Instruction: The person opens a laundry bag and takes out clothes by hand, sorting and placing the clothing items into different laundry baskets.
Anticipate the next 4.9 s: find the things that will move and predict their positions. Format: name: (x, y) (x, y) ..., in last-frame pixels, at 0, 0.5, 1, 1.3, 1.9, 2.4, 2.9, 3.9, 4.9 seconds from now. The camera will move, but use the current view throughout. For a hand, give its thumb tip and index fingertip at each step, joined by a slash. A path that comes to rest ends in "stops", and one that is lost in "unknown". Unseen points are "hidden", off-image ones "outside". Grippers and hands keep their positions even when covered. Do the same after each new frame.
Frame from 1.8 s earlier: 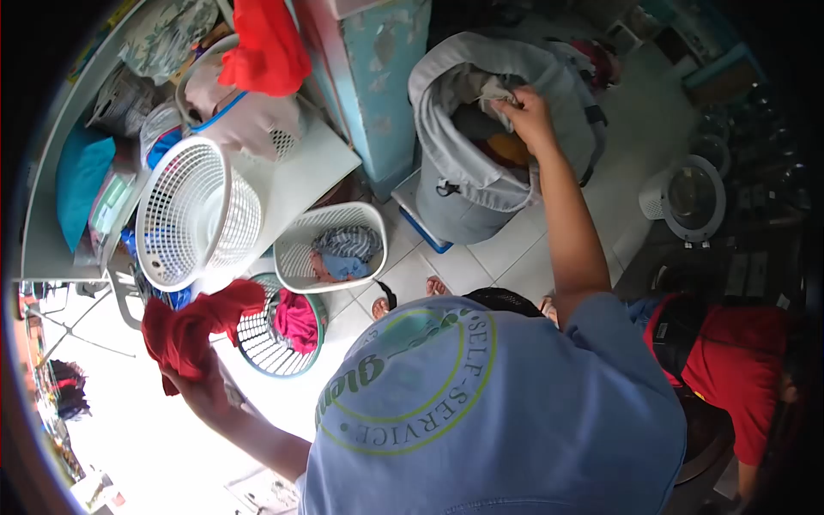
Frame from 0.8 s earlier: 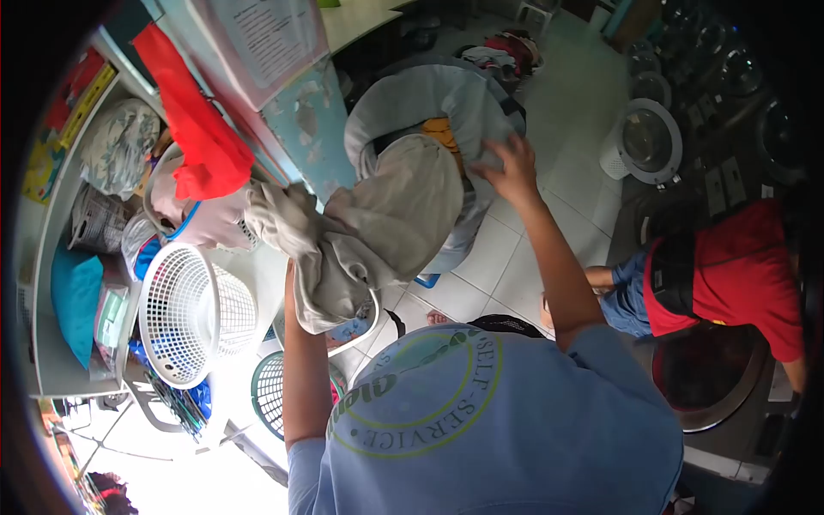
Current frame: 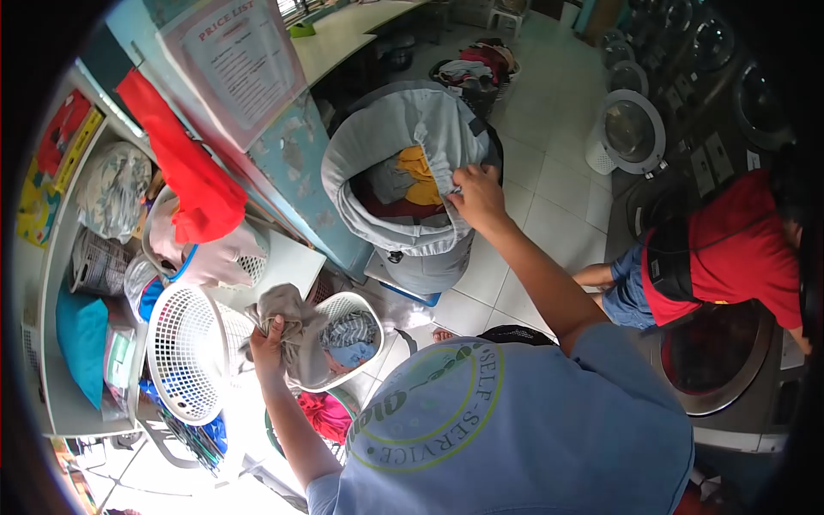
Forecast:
grey laundry bag: (412, 183) (415, 180) (412, 184) (433, 182) (421, 222) (386, 208) (378, 216) (389, 224) (396, 212)
beige garment: (286, 328) (315, 335) (328, 340) (335, 342) (350, 348) (350, 348) (350, 348) hidden hidden
mustard and striped clothes bunch: (417, 175) (417, 175) (451, 199) (442, 205) (331, 173) (195, 269) (283, 310) (305, 347) (348, 345)
left hand: (277, 316)/(277, 311) (278, 318)/(276, 317) (443, 194)/(431, 164) (433, 203)/(426, 185) (213, 139)/(215, 150) (130, 263)/(136, 235) (216, 343)/(214, 336) (256, 354)/(258, 348) (360, 435)/(362, 434)
right hand: (455, 196)/(458, 182) (493, 168)/(497, 172) (490, 185)/(489, 188) (508, 172)/(507, 168) (485, 188)/(473, 165) (415, 214)/(450, 175) (415, 217)/(447, 177) (436, 202)/(457, 171) (446, 187)/(458, 163)

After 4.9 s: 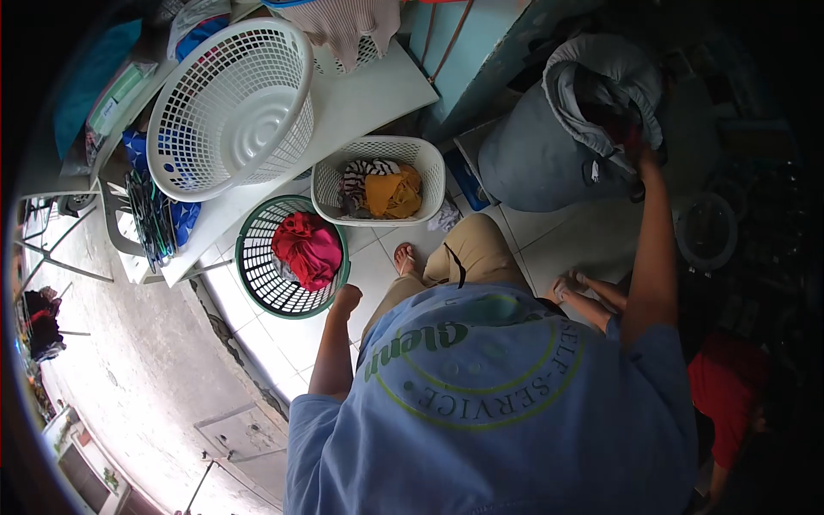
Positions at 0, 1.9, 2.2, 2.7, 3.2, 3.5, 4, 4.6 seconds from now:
grey laundry bag: (577, 126) (584, 123) (597, 115) (628, 120) (625, 133) stops
white shorts with cartoon print: (445, 216) (361, 255) (354, 241) (439, 150) (446, 137) (445, 126) (450, 143) (428, 132)
left hand: (360, 294)/(360, 294) (362, 244)/(355, 249) (357, 233)/(360, 230) (516, 158)/(507, 132) (540, 102)/(569, 94) (552, 93)/(568, 86) (498, 92)/(543, 114) (396, 143)/(388, 143)
right hand: (622, 147)/(639, 141) (625, 151)/(633, 146) (619, 148)/(645, 144) (638, 145)/(658, 136) (639, 135)/(637, 133) (657, 132)/(666, 123) (507, 134)/(511, 106) (559, 96)/(520, 100)

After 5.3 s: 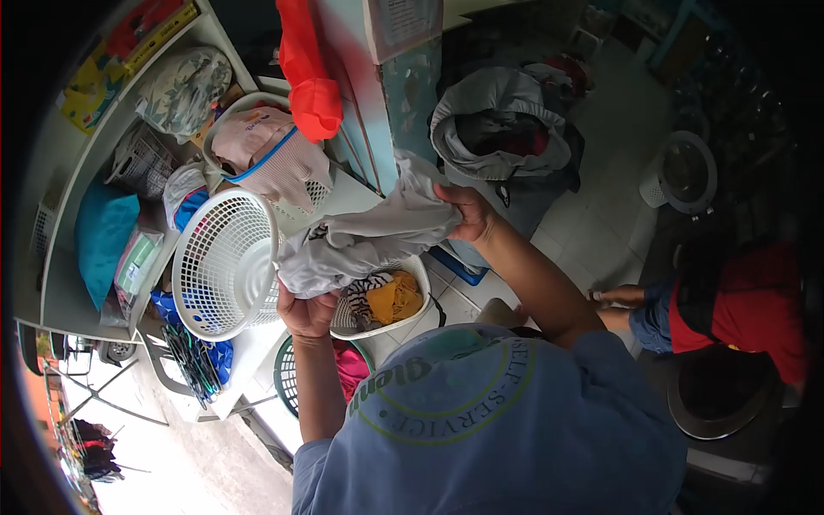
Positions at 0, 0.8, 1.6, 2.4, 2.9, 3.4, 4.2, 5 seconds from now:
white shorts with cartoon print: (371, 236) (394, 263) (377, 197) (385, 225) (423, 266) (444, 233) (444, 233) hidden
grey garment: (487, 129) (487, 129) (487, 129) (487, 129) (487, 129) (491, 114) (286, 282) (394, 286)
maroon garment: (509, 143) (509, 143) (509, 143) (509, 143) (509, 143) (509, 143) (509, 143) (524, 121)
left hand: (283, 281)/(304, 243) (363, 248)/(393, 242) (292, 228)/(284, 221) (290, 230)/(294, 232) (379, 256)/(372, 241) (382, 252)/(364, 237) (285, 224)/(296, 188) (408, 228)/(393, 213)
right hand: (440, 178)/(405, 182) (419, 189)/(387, 207) (442, 160)/(452, 150) (421, 124)/(407, 134) (398, 235)/(394, 230) (511, 98)/(508, 90) (518, 131)/(519, 128) (507, 84)/(506, 86)

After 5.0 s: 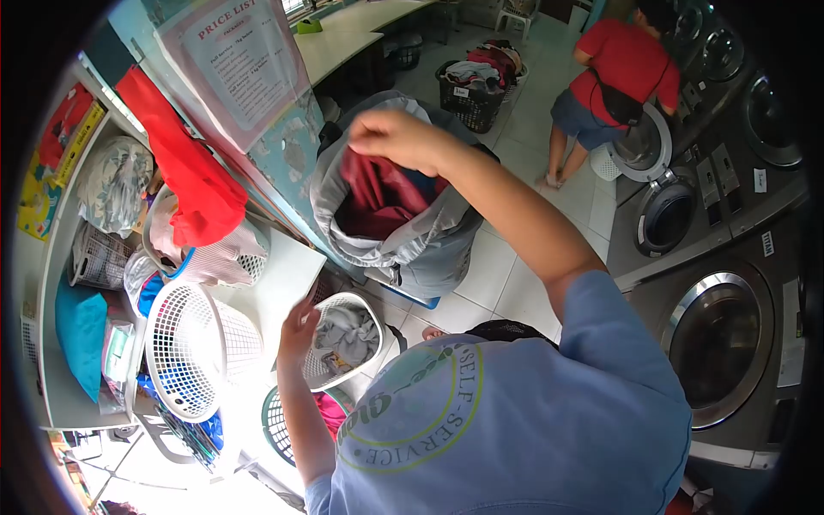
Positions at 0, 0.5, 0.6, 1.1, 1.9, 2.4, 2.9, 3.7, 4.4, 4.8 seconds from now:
maroon garment: (380, 193) (244, 229) (196, 265) (229, 449) (290, 427) (323, 414) stops
blue garment: (420, 183) (420, 183) (420, 183) (401, 188) (327, 193) (243, 274) (242, 440) (279, 434) (304, 429) (304, 429)
dark pink garment: hidden hidden hidden hidden hidden (416, 175) (419, 175) (277, 346) (240, 417) (276, 450)
left hand: (315, 312)/(301, 296) (208, 260)/(184, 235) (164, 330)/(145, 301) (219, 468)/(208, 460) (354, 212)/(333, 198) (90, 405)/(73, 367) (188, 513)/(182, 503) (267, 302)/(222, 278) (194, 418)/(189, 404) (277, 448)/(282, 450)
right hand: (353, 153)/(355, 153) (311, 136)/(287, 135) (361, 144)/(349, 143) (419, 196)/(415, 189) (279, 147)/(277, 155) (420, 196)/(421, 180) (441, 167)/(441, 166) (223, 280)/(208, 281) (414, 213)/(409, 196) (415, 191)/(411, 182)

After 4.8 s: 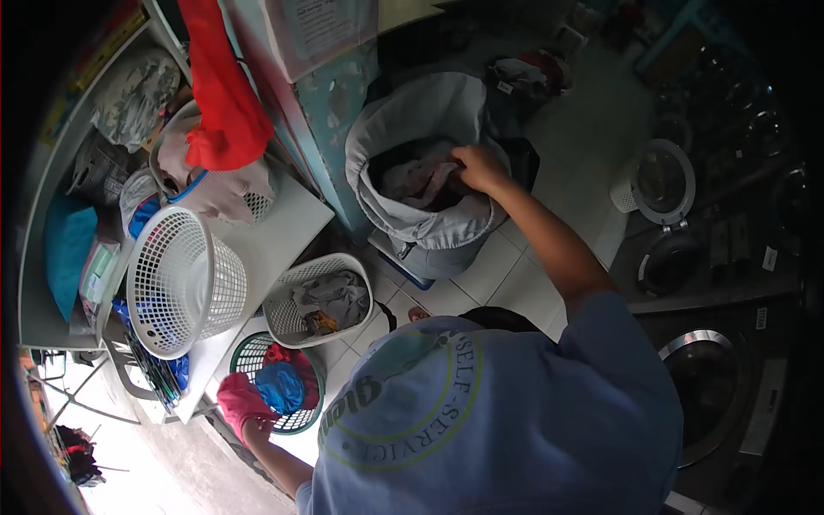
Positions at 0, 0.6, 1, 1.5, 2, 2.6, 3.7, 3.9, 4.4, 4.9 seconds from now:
dark pink garment: (242, 402) (317, 404) stops
pink patterned underwear: (435, 178) (425, 109) (422, 132) (397, 178) (294, 305) (290, 240) (290, 240) (290, 240) (290, 240) hidden
taupe garment with brown trim: hidden (468, 175) (468, 175) hidden hidden (480, 172) (333, 27) (257, 136) (277, 302) (353, 249)
light pink garment: hidden hidden hidden hidden (457, 166) (457, 166) (459, 159) (460, 158) (474, 80) (302, 160)
left hand: (244, 401)/(248, 403) (351, 229)/(347, 207) (416, 181)/(378, 168) (320, 180)/(341, 176) (274, 267)/(288, 268) (295, 267)/(299, 265) (253, 4)/outside (177, 129)/(229, 92) (286, 274)/(286, 257) (308, 219)/(305, 188)
right hand: (455, 169)/(452, 159) (438, 70)/(433, 63) (428, 89)/(434, 94) (439, 118)/(431, 126) (463, 180)/(466, 158) (471, 147)/(478, 155) (454, 123)/(452, 111) (458, 161)/(462, 151) outside (175, 69)/(151, 77)

